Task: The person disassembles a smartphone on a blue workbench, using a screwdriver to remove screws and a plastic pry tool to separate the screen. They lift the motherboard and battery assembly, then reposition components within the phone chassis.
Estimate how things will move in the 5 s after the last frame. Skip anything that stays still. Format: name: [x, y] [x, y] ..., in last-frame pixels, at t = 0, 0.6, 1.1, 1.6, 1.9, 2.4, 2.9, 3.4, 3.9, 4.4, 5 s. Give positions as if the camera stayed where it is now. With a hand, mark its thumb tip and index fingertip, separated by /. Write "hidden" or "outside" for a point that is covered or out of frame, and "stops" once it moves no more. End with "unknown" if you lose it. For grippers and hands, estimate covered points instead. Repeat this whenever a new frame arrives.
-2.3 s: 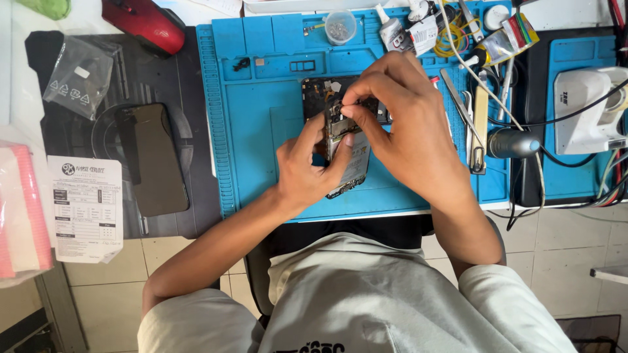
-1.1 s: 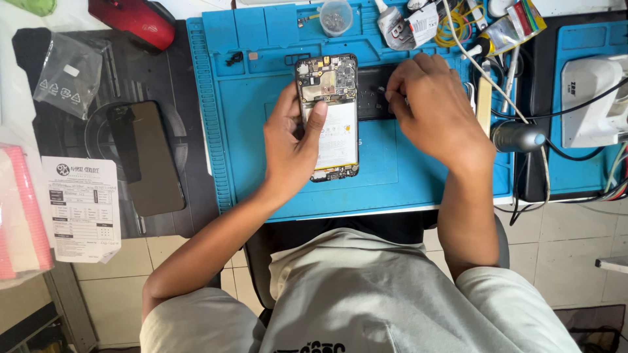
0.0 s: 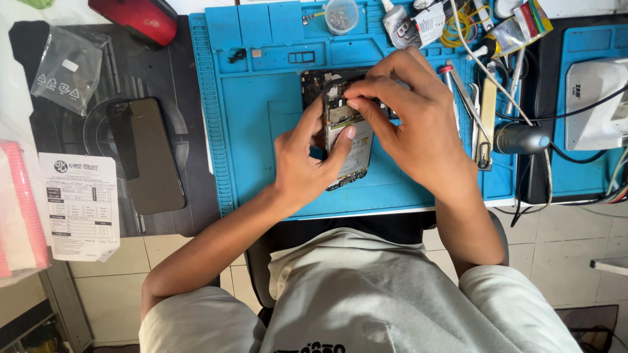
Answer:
right hand: [350, 100]/[354, 88] [362, 99]/[364, 96] [367, 104]/[369, 94] [404, 91]/[395, 83] [352, 102]/[359, 92] [349, 105]/[349, 94] [351, 101]/[357, 96] [352, 113]/[358, 100] [394, 93]/[395, 88] [374, 96]/[372, 79] [339, 115]/[352, 101]

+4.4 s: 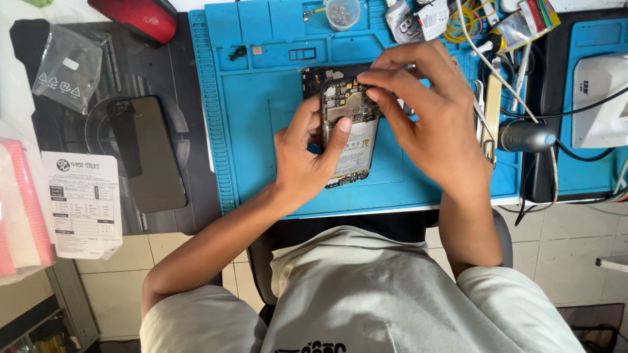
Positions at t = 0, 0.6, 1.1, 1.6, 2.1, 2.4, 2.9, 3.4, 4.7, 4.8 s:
opened smartphone chassis with battery: [350, 129] [349, 136] [352, 134] [352, 133] [351, 134] [350, 140] [346, 139] [345, 139] [290, 113] [288, 118]
phone motherboard: [349, 101] [342, 108] [352, 105] [351, 105] [350, 107] [345, 116] [336, 108] [337, 107] [276, 72] [275, 79]
left hand: [347, 122]/[335, 96] [352, 133]/[334, 96] [352, 131]/[336, 97] [350, 131]/[334, 95] [353, 133]/[337, 98] [353, 137]/[335, 104] [345, 133]/[329, 97] [344, 132]/[328, 96] [277, 102]/[266, 82] [276, 105]/[266, 86]
right hand: [373, 93]/[370, 76] [338, 112]/[350, 99] [379, 89]/[393, 64] [372, 97]/[381, 84] [359, 98]/[369, 86] [363, 107]/[377, 96] [347, 102]/[357, 87] [352, 103]/[355, 89] [357, 98]/[358, 89] [370, 74]/[367, 66]

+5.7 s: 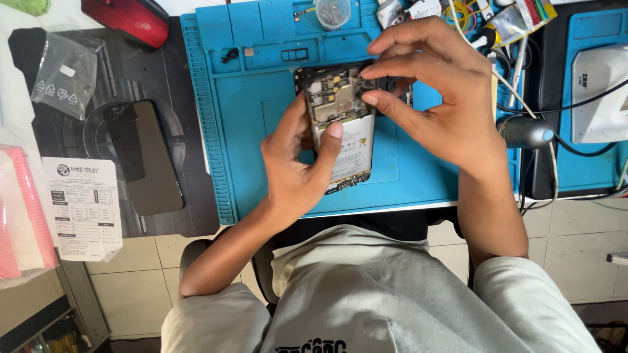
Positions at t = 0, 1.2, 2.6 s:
opened smartphone chassis with battery: [341, 129] [336, 128] [343, 112]
phone motherboard: [339, 95] [345, 98] [404, 64]
left hand: [335, 130]/[316, 85] [335, 126]/[320, 86] [342, 119]/[315, 77]
right hand: [369, 95]/[373, 72] [338, 130]/[348, 106] [430, 54]/[428, 33]

